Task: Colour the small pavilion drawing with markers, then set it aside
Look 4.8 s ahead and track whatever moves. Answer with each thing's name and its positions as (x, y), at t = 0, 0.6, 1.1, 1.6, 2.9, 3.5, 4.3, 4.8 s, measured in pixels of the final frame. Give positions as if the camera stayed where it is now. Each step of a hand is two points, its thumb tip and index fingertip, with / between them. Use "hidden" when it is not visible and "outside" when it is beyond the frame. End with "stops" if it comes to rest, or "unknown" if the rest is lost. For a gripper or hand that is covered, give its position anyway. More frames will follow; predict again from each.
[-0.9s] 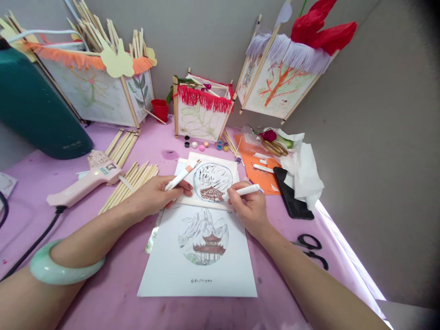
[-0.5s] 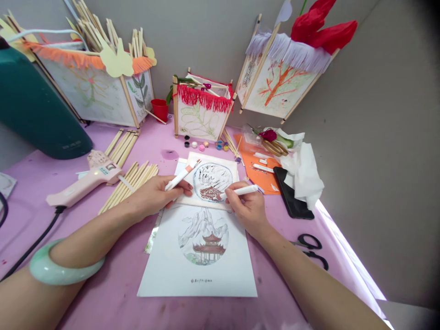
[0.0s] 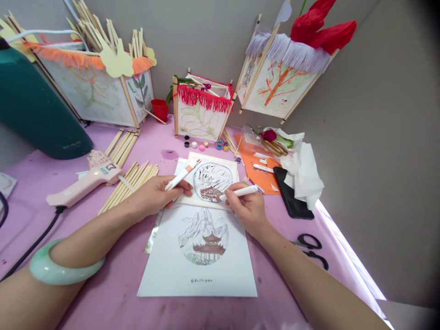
white marker with brown band: (239, 192) (238, 192) (236, 194) (234, 193) (246, 188) (247, 184) stops
right hand: (228, 193)/(227, 196) (226, 192)/(225, 194) (225, 194)/(223, 197) (224, 194)/(222, 196) (234, 187)/(233, 190) (239, 184)/(235, 181) (236, 182)/(233, 174) (237, 183)/(234, 184)

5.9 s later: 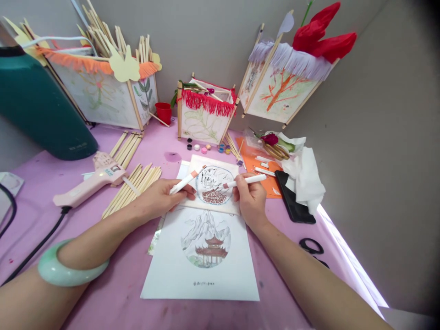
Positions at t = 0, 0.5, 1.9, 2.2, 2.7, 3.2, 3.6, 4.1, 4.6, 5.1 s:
right hand: (240, 176)/(238, 182) (234, 181)/(232, 185) (232, 180)/(231, 184) (233, 180)/(232, 184) (232, 181)/(231, 184) (232, 180)/(231, 184) (233, 179)/(232, 184) (233, 180)/(232, 184) (232, 180)/(232, 184) (246, 174)/(242, 176)

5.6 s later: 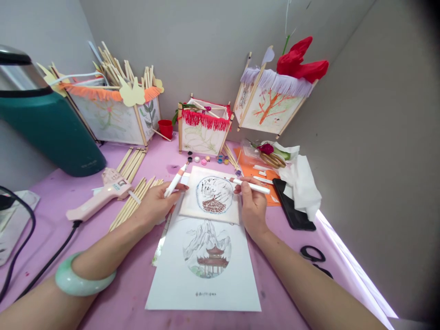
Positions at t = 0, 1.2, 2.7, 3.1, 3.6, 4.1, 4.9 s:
white marker with brown band: (250, 186) (242, 187) (239, 192) (239, 191) (244, 186) (247, 187) (269, 177)
white marker with orange band: (175, 182) (186, 193) (187, 195) (187, 195) (187, 195) (185, 192) (175, 178)
left hand: (183, 193)/(185, 190) (191, 204)/(195, 205) (192, 206)/(197, 207) (192, 206)/(197, 206) (192, 205)/(196, 207) (191, 202)/(195, 204) (185, 186)/(179, 208)
right hand: (245, 183)/(242, 181) (237, 185)/(233, 184) (236, 186)/(234, 191) (236, 186)/(234, 189) (242, 184)/(238, 184) (247, 183)/(242, 188) (273, 170)/(266, 175)

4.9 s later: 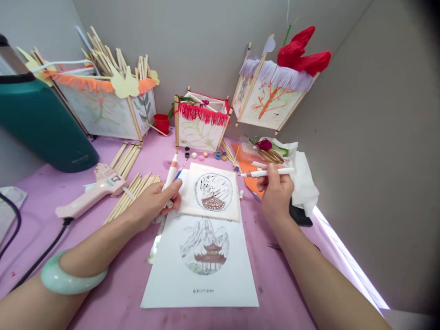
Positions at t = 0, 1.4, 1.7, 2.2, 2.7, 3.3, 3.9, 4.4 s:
white marker with brown band: (268, 172) (267, 175) (251, 177) (216, 208) (214, 221) (206, 210) (197, 251) (195, 265)
white marker with orange band: (171, 173) (168, 182) (174, 182) (178, 181) (179, 178) (172, 173) (186, 187) (192, 198)
thin blue paintbrush: (177, 177) (167, 193) (168, 199) (182, 180) (183, 176) (177, 172) (191, 187) (197, 198)
small white marker cap: (169, 204) (179, 195) (179, 203) (181, 207) (187, 209) (182, 200) (182, 215) (183, 228)
small white marker cap: (241, 194) (241, 194) (241, 194) (241, 194) (241, 194) (241, 194) (242, 195) (243, 183)
left hand: (181, 182)/(176, 205) (180, 194)/(184, 188) (186, 190)/(189, 196) (189, 191)/(190, 201) (190, 190)/(190, 197) (186, 185)/(184, 188) (194, 193)/(182, 212) (202, 207)/(187, 219)
right hand: (272, 165)/(265, 171) (267, 168)/(267, 174) (254, 171)/(251, 177) (216, 211)/(214, 205) (204, 221)/(202, 215) (213, 217)/(209, 201) (247, 195)/(243, 196) (251, 184)/(244, 183)

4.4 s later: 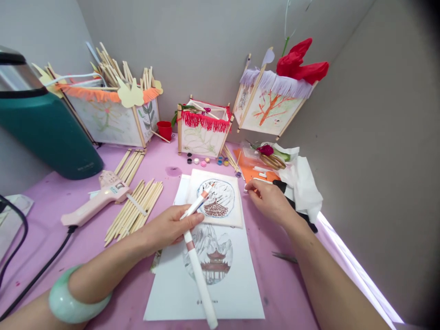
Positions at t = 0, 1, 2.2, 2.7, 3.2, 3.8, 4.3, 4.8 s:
white marker with brown band: (199, 275) (201, 271) (204, 279) (204, 281) (201, 284) (201, 283) stops
white marker with orange band: (196, 205) (196, 208) (204, 212) stops
small white marker cap: (187, 236) (188, 237) (191, 246) stops
small white marker cap: (246, 189) (220, 200) (225, 195) (224, 199) (226, 199) (237, 196) (237, 193) (238, 189)
left hand: (206, 215)/(191, 227) (207, 216)/(194, 228) (207, 226)/(201, 236) stops
right hand: (254, 191)/(247, 189) (224, 206)/(219, 204) (232, 194)/(228, 191) (232, 196)/(228, 190) (232, 196)/(227, 189) (239, 195)/(241, 195) (247, 186)/(243, 193) (241, 186)/(241, 185)

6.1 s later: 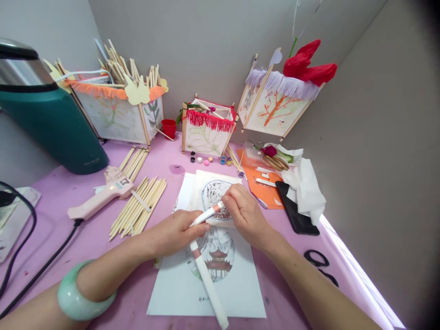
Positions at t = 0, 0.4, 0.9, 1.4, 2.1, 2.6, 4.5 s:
white marker with brown band: (208, 282) (205, 223) (205, 240) (180, 218) (167, 245) hidden (165, 240)
white marker with orange band: (208, 214) (191, 181) (197, 192) (184, 181) (191, 187) (195, 198) (184, 180)
thin blue paintbrush: hidden (194, 184) (205, 188) (203, 188) (200, 187) (203, 196) (190, 181)
white marker with green band: hidden hidden hidden hidden (221, 200) (213, 204) (268, 189)
small white marker cap: (193, 246) (190, 215) (203, 201) (192, 187) hidden hidden hidden
small white marker cap: (224, 203) (198, 163) (206, 175) (188, 165) (199, 168) (208, 177) (191, 163)
left hand: (210, 226)/(203, 235) (200, 195)/(193, 207) (206, 201)/(200, 215) (196, 191)/(194, 204) (208, 205)/(208, 207) (211, 209)/(202, 217) (196, 194)/(195, 202)
right hand: (225, 196)/(226, 208) (211, 220)/(222, 219) (202, 223)/(210, 233) (266, 174)/(265, 175) (240, 175)/(243, 178) (223, 187)/(222, 197) (253, 179)/(251, 177)

